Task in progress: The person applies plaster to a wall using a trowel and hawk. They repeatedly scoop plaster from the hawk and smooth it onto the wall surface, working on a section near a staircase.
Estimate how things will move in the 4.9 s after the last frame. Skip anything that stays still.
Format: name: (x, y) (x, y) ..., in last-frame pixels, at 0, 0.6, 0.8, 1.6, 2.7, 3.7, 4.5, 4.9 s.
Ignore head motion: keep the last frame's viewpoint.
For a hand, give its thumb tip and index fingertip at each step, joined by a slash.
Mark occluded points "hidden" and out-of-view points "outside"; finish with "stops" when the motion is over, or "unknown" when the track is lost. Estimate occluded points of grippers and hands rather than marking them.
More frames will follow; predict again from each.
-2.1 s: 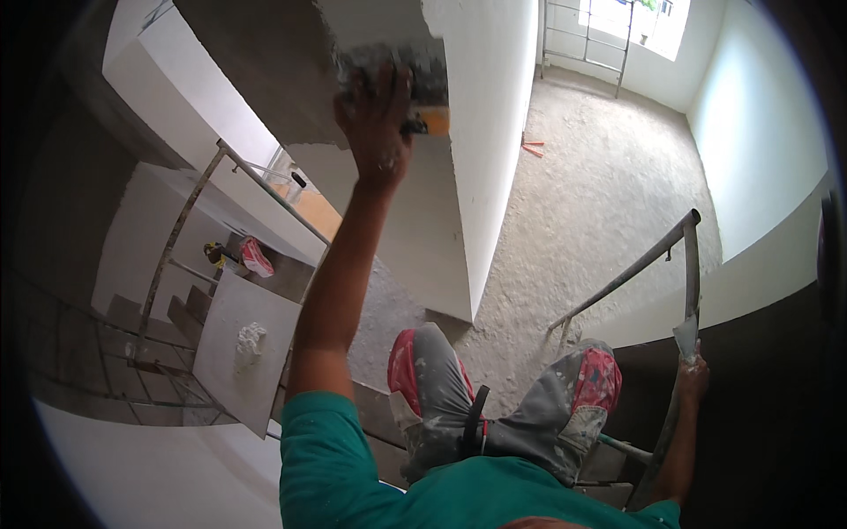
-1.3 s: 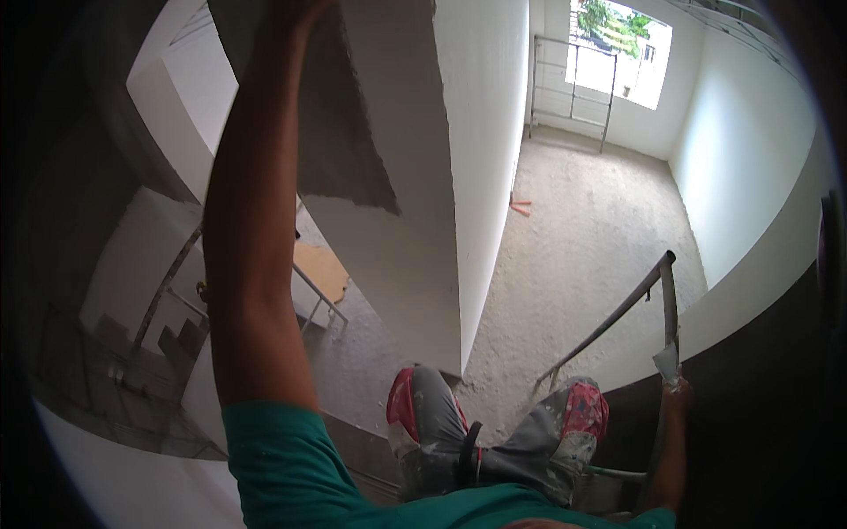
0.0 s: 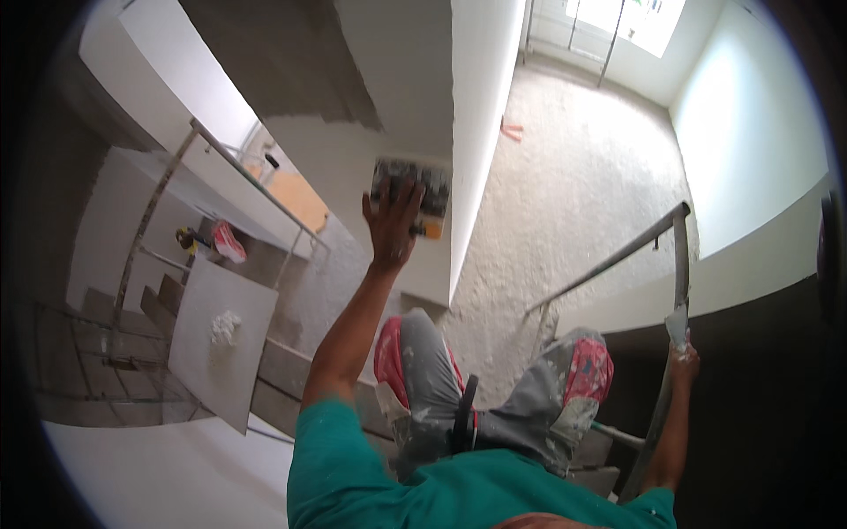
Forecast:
wide plastering trowel with yellow and black handle: (413, 198) hidden hidden (422, 179) hidden (363, 59) (391, 21) (423, 162)
right hand: (673, 344)/(688, 331) (672, 350)/(685, 342) (674, 349)/(685, 345) (678, 348)/(691, 337) (678, 348)/(690, 340) (676, 354)/(688, 350) (679, 351)/(692, 338) (678, 350)/(691, 336)

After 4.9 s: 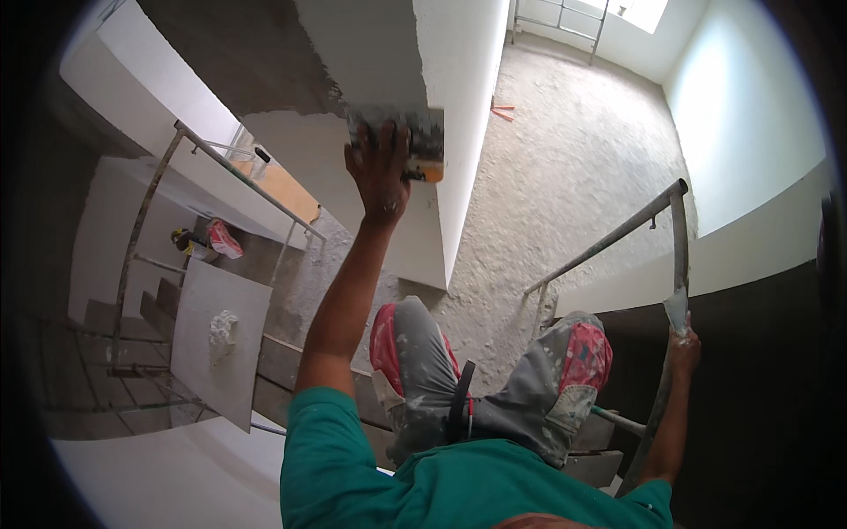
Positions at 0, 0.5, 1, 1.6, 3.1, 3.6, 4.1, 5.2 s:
wide plastering trowel with yellow and black handle: (402, 145) (371, 231) (348, 292) (184, 440) (96, 164) (309, 363) (368, 104) outside
triangular metal putty knife: (678, 315) (670, 305) (640, 322) (621, 408) (753, 458) (734, 469) (761, 429) (776, 403)
left hand: (403, 171)/(402, 128) (385, 254)/(376, 236) (345, 309)/(343, 295) outside/(191, 460) (44, 189)/(96, 179) (291, 429)/(268, 360) (328, 103)/(286, 115) outside
right hand: (675, 329)/(689, 314) (666, 320)/(681, 304) (649, 357)/(652, 337) (674, 480)/(673, 383) unknown

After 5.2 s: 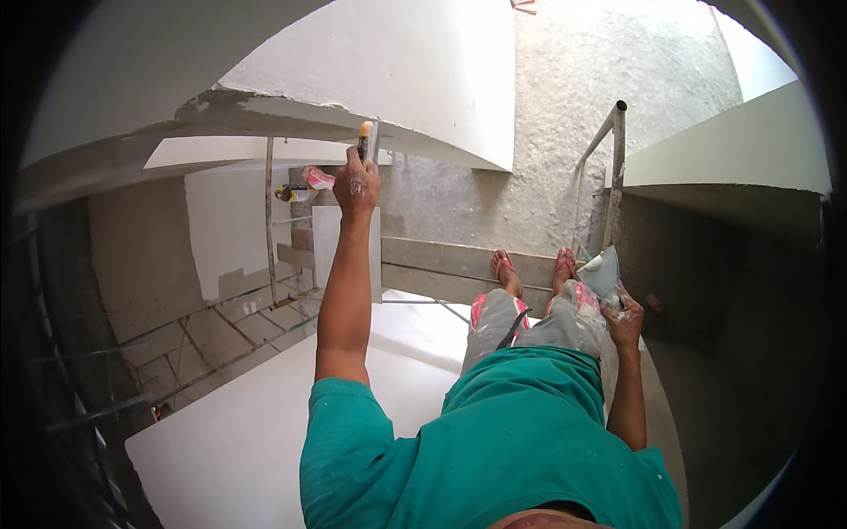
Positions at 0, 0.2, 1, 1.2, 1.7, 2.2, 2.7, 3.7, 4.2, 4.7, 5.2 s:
wide plastering trowel with yellow and black handle: (369, 145) (363, 133) (353, 119) (351, 117) (305, 137) (292, 131) (295, 127) (317, 124) (317, 125) (322, 125) (342, 148)
triangular metal putty knife: (602, 278) (601, 279) (607, 280) (608, 281) (596, 269) (427, 148) (383, 129) (367, 121) (368, 123) (364, 122) (374, 127)
left hand: (369, 162)/(358, 155) (362, 150)/(353, 145) (353, 137)/(345, 133) (351, 136)/(343, 132) (304, 145)/(289, 144) (290, 135)/(278, 133) (292, 132)/(281, 129) (313, 130)/(304, 123) (313, 132)/(304, 126) (317, 133)/(307, 125) (328, 163)/(329, 141)
right hand: (605, 310)/(616, 284) (604, 311)/(615, 285) (610, 312)/(621, 285) (611, 313)/(621, 285) (600, 300)/(611, 273) (450, 172)/(447, 146) (407, 149)/(403, 125) (400, 134)/(387, 116) (400, 135)/(387, 117) (398, 133)/(384, 117) (402, 143)/(391, 121)

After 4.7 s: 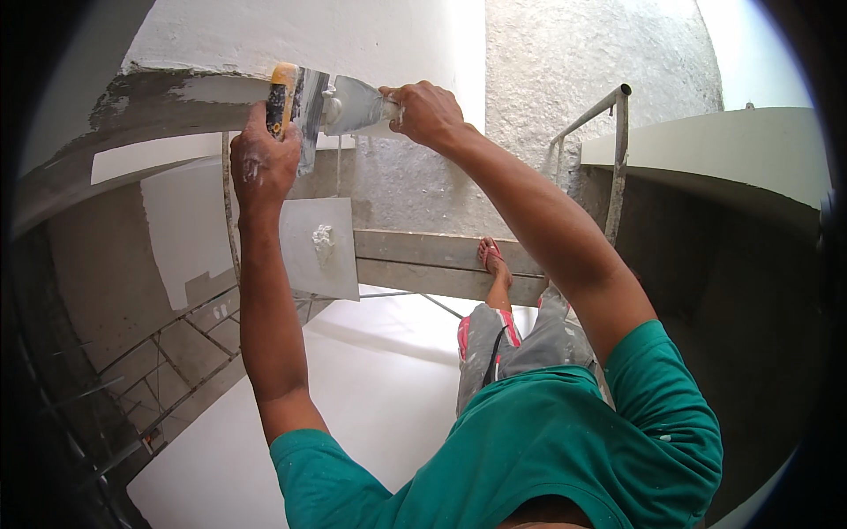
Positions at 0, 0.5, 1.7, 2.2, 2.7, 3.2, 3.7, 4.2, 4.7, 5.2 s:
wide plastering trowel with yellow and black handle: (296, 112) (328, 144) (396, 209) (334, 117) (257, 130) (321, 120) (298, 161) (322, 138) (379, 164) (401, 137)
triangular metal putty knife: (352, 106) (367, 112) (491, 113) (573, 205) (586, 206) (591, 213) (592, 215) (588, 236) (583, 250) (580, 253)
left hand: (290, 125)/(275, 114) (309, 167)/(309, 136) (400, 217)/(397, 207) (332, 128)/(317, 124) (253, 141)/(235, 143) (318, 132)/(301, 128) (290, 180)/(277, 167) (299, 151)/(299, 134) (375, 183)/(365, 175) (401, 151)/(390, 143)
right hand: (399, 120)/(378, 98) (407, 133)/(390, 104) (517, 155)/(518, 115) (589, 237)/(592, 200) (602, 235)/(604, 201) (604, 244)/(609, 209) (607, 247)/(610, 212) (599, 266)/(604, 230) (591, 281)/(600, 249) (587, 278)/(595, 248)

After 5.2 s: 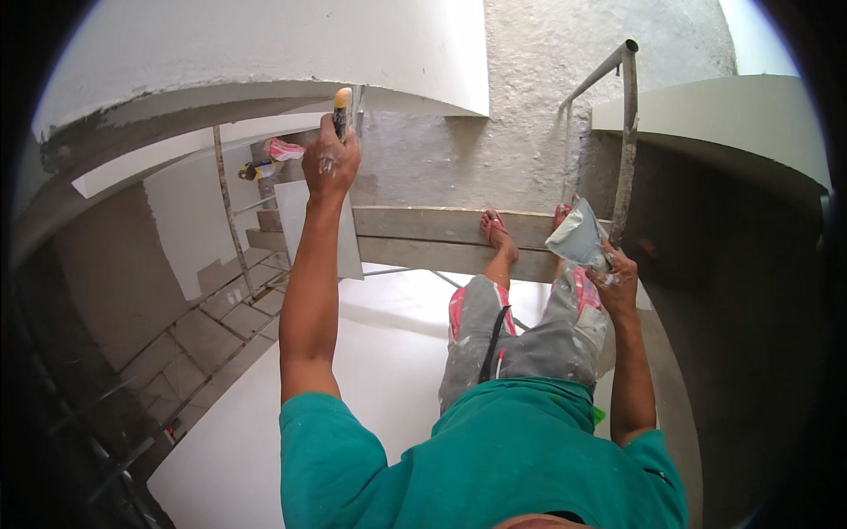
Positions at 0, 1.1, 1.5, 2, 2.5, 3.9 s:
wide plastering trowel with yellow and black handle: (349, 114) (294, 93) (310, 106) (304, 99) (329, 111) (305, 107)
triangular metal putty knife: (580, 238) (524, 211) (530, 211) (541, 217) (546, 214) (543, 221)
left hand: (351, 130)/(338, 122) (293, 100)/(276, 102) (311, 117)/(293, 115) (302, 103)/(285, 104) (323, 132)/(311, 120) (308, 122)/(291, 119)
right hand: (587, 269)/(598, 233) (545, 237)/(546, 203) (548, 238)/(551, 202) (559, 243)/(560, 208) (564, 242)/(566, 206) (562, 249)/(562, 213)

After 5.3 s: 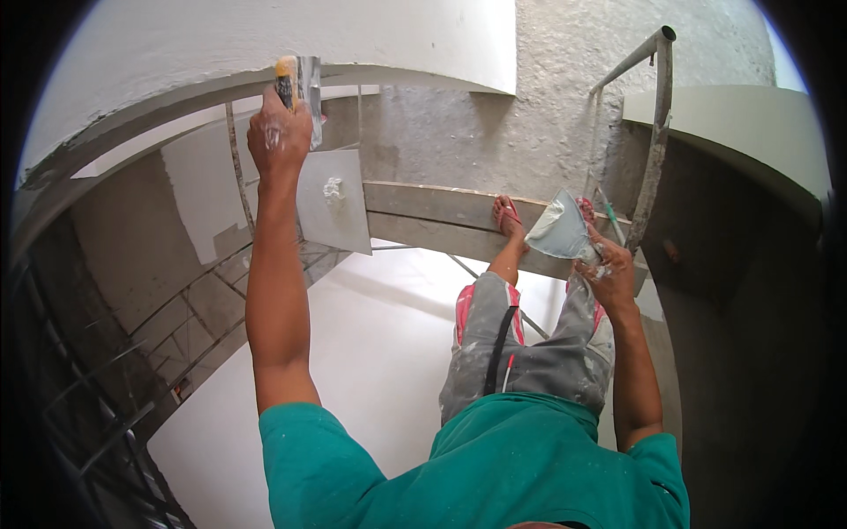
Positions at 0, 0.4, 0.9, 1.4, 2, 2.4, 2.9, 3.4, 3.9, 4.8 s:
wide plastering trowel with yellow and black handle: (300, 94) (236, 94) (267, 81) (290, 100) (297, 124) (347, 92) (349, 73) (347, 91) (325, 85) (363, 81)
triangular metal putty knife: (562, 231) (567, 236) (568, 239) (564, 240) (571, 240) (568, 237) (573, 245) (571, 241) (577, 245) (577, 249)
left hand: (294, 101)/(276, 98) (238, 101)/(217, 102) (267, 87)/(251, 85) (285, 112)/(268, 105) (287, 143)/(277, 130) (351, 108)/(334, 102) (350, 87)/(334, 85) (345, 96)/(327, 93) (328, 89)/(310, 91) (361, 89)/(347, 90)
right hand: (582, 266)/(586, 226) (583, 271)/(588, 229) (585, 274)/(592, 231) (582, 273)/(587, 231) (589, 272)/(596, 231) (587, 270)/(593, 233) (588, 274)/(595, 240) (586, 273)/(593, 234) (589, 276)/(597, 240) (591, 275)/(600, 245)

